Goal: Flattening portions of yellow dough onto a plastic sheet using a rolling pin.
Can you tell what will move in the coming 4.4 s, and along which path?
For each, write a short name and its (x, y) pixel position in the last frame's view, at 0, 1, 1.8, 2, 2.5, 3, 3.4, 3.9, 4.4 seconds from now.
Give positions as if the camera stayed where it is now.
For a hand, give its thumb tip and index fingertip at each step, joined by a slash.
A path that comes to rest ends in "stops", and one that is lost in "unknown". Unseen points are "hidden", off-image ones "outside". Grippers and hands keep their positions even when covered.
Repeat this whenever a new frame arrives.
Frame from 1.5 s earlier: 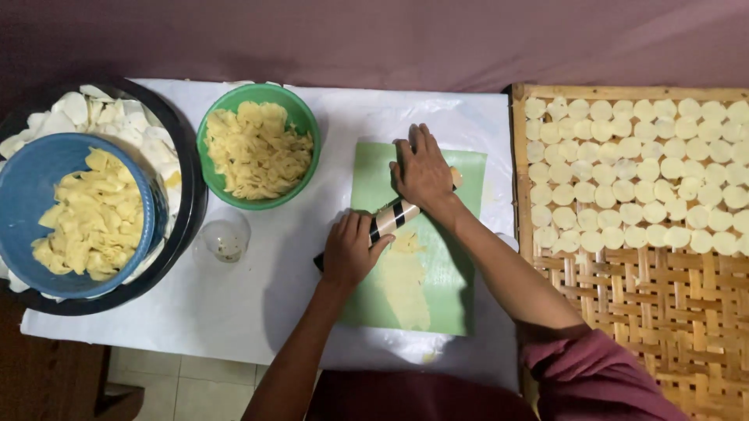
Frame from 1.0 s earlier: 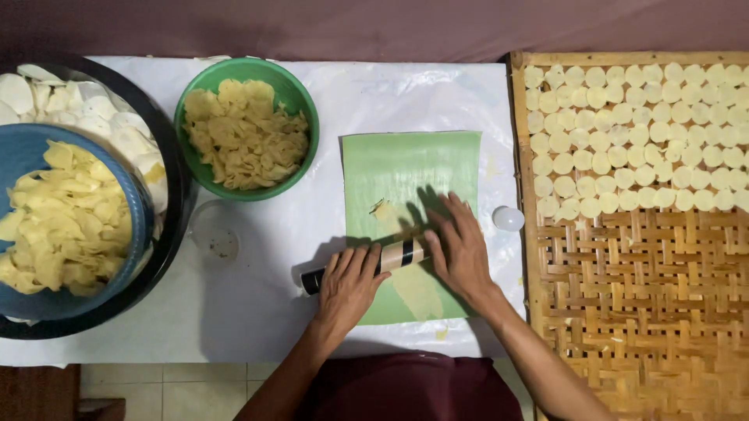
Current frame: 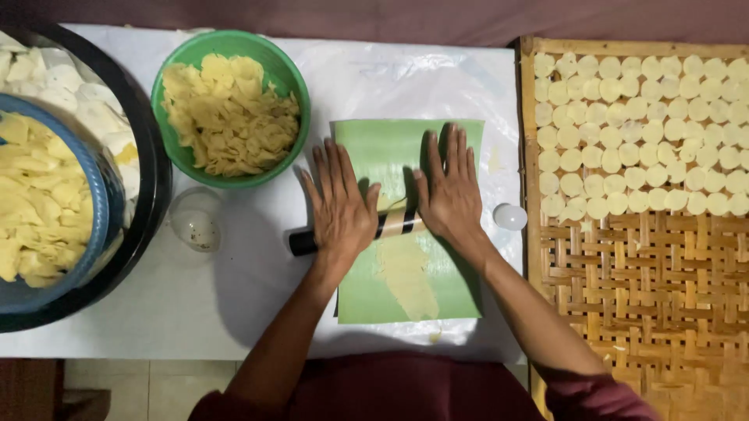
wooden rolling pin with black stripes: (374, 227) (383, 255) (362, 230) (369, 230) (376, 228) (366, 212) (373, 220) (377, 213) (368, 210)
green plastic sheet: (408, 221) (408, 221) (408, 221) (408, 221) (408, 221) (408, 223) (387, 226) (380, 222) (378, 222)
left hand: (381, 183)/(341, 146) (412, 266)/(375, 223) (369, 225)/(327, 206) (380, 232)/(343, 209) (362, 239)/(373, 214) (356, 234)/(349, 204) (360, 240)/(365, 213) (364, 229)/(371, 205) (344, 173)/(313, 150)
right hand: (414, 171)/(431, 133) (433, 219)/(446, 183) (394, 178)/(385, 140) (402, 181)/(395, 144) (429, 214)/(429, 180) (468, 144)/(474, 125) (480, 177)/(497, 182) (488, 186)/(491, 191) (375, 139)/(390, 105)

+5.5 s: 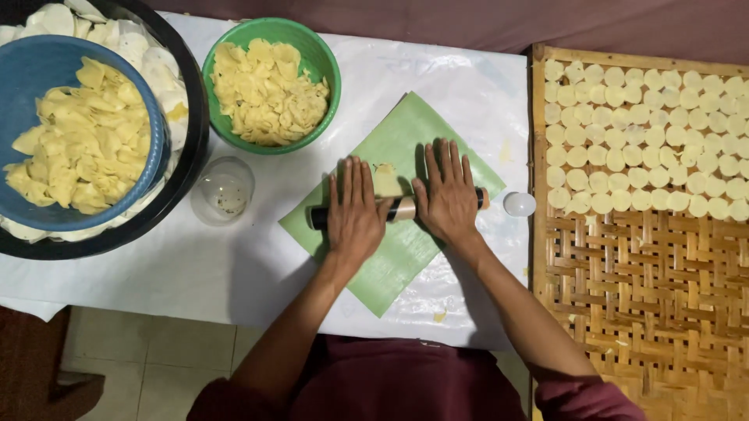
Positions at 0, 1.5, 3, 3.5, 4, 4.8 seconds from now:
wooden rolling pin with black stripes: (398, 209) (400, 232) (400, 188) (405, 206) (420, 203) (430, 217)
left hand: (393, 200)/(366, 163) (374, 248)/(379, 220) (397, 197)/(379, 173) (399, 216)/(383, 201) (403, 201)/(380, 170) (428, 244)/(404, 208)
right hand: (410, 180)/(427, 144) (498, 200)/(500, 177) (440, 116)/(452, 103) (439, 168)/(450, 153) (447, 176)/(451, 145) (461, 204)/(465, 173)

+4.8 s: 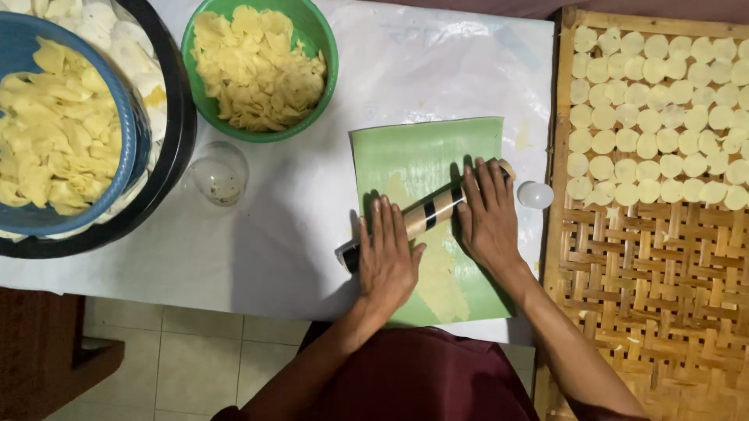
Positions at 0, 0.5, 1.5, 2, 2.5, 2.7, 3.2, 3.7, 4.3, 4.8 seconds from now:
wooden rolling pin with black stripes: (426, 215) (424, 240) (408, 193) (419, 214) (416, 210) (414, 202) (419, 197) (428, 213) (446, 229) (426, 211)
left hand: (424, 243)/(399, 206) (388, 264)/(395, 241) (383, 178)/(346, 146) (414, 239)/(381, 219) (402, 230)/(386, 217) (395, 224)/(382, 208) (416, 206)/(390, 190) (422, 226)/(398, 194) (448, 273)/(427, 237) (415, 255)/(393, 228)
right hand: (460, 200)/(465, 167) (454, 239)/(458, 212) (400, 150)/(412, 109) (487, 140)/(486, 123) (494, 136)/(497, 140) (514, 137)/(515, 144) (445, 132)/(465, 101) (446, 202)/(458, 165) (472, 236)/(484, 200) (484, 251)/(492, 251)

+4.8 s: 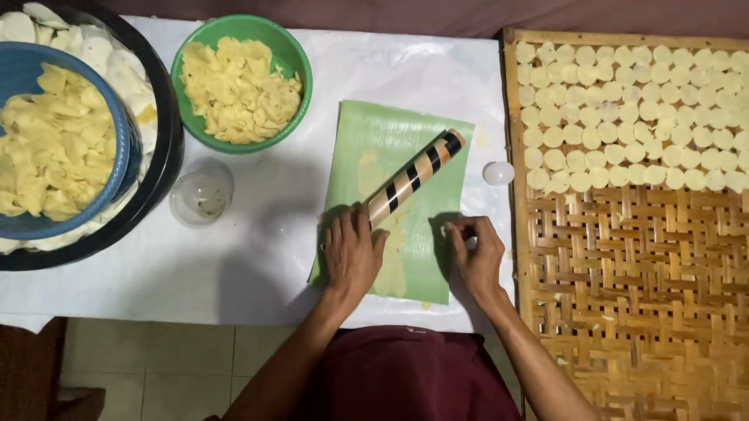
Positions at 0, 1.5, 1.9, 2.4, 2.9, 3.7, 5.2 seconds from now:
wooden rolling pin with black stripes: (394, 192) (354, 183) (366, 209) (381, 186) (377, 146) (328, 200) (309, 193)
green plastic sheet: (393, 202) (393, 202) (393, 202) (393, 202) (393, 202) (410, 190) (415, 169)
left hand: (387, 236)/(365, 207) (356, 243)/(334, 218) (347, 245)/(336, 216) (362, 198)/(357, 172) (372, 135)/(345, 108) (315, 229)/(300, 225) (302, 220)/(292, 234)
right hand: (449, 228)/(457, 228) (457, 202)/(478, 183) (466, 173)/(476, 171) (402, 185)/(406, 164) (388, 106)/(397, 81) (447, 107)/(445, 101) (291, 55)/(297, 75)

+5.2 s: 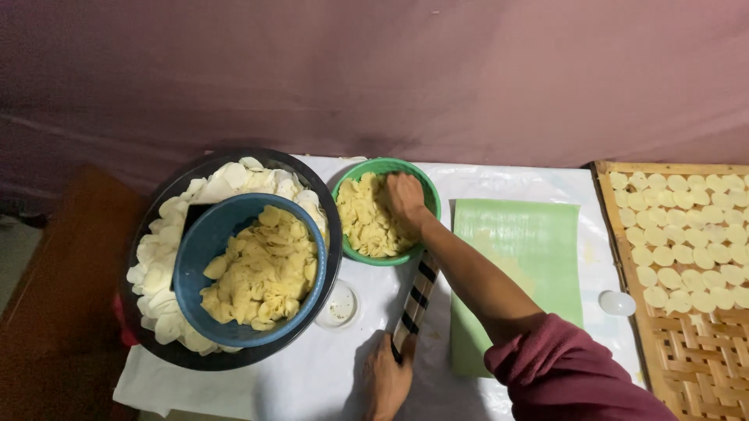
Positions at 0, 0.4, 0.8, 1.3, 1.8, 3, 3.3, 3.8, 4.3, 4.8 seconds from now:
wooden rolling pin with black stripes: (415, 306) (411, 307) (415, 298) (414, 295) (483, 333) (491, 319) (492, 321) (493, 300) (501, 309) (507, 337)
small piece of yellow dough: hidden (419, 189) (522, 294) (491, 326) (478, 353) (480, 334) stops
left hand: (414, 336)/(400, 348) (409, 338)/(397, 348) (410, 337)/(394, 347) (409, 338)/(393, 351) (458, 359)/(449, 332) (472, 304)/(462, 274) (478, 316)/(462, 288) (481, 275)/(459, 245) (481, 331)/(463, 302) (491, 352)/(475, 323)
right hand: (391, 180)/(393, 194) (430, 183)/(418, 189) (521, 301)/(529, 289) (489, 340)/(501, 331) (479, 363)/(484, 355) (497, 298)/(499, 267) (497, 316)/(506, 287) (489, 270)/(503, 242) (514, 256)/(528, 238) (513, 312)/(526, 284)

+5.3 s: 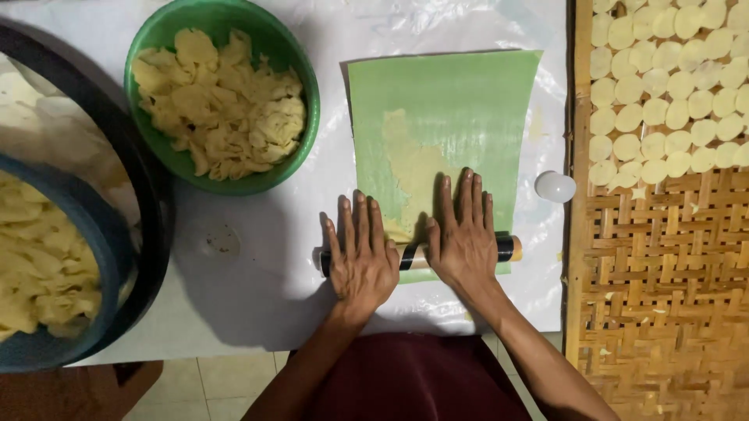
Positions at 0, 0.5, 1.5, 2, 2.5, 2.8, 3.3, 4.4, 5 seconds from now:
wooden rolling pin with black stripes: (421, 255) (422, 269) (429, 285) (427, 231) (428, 232) (427, 218) (429, 243) (446, 184) (426, 252)
green plastic sheet: (440, 168) (440, 168) (440, 168) (440, 168) (440, 168) (440, 168) (440, 168) (458, 169) (449, 191)
left hand: (390, 238)/(374, 200) (404, 267)/(375, 226) (401, 301)/(383, 271) (399, 202)/(359, 161) (405, 201)/(361, 160) (404, 172)/(367, 133) (385, 259)/(372, 234) (406, 215)/(390, 178) (387, 277)/(384, 251)
right hand: (428, 220)/(443, 177) (433, 249)/(451, 210) (429, 277)/(443, 237) (421, 192)/(441, 142) (417, 190)/(442, 144) (418, 152)/(451, 107) (441, 182)/(463, 148) (437, 116)/(477, 56) (424, 137)/(444, 67)

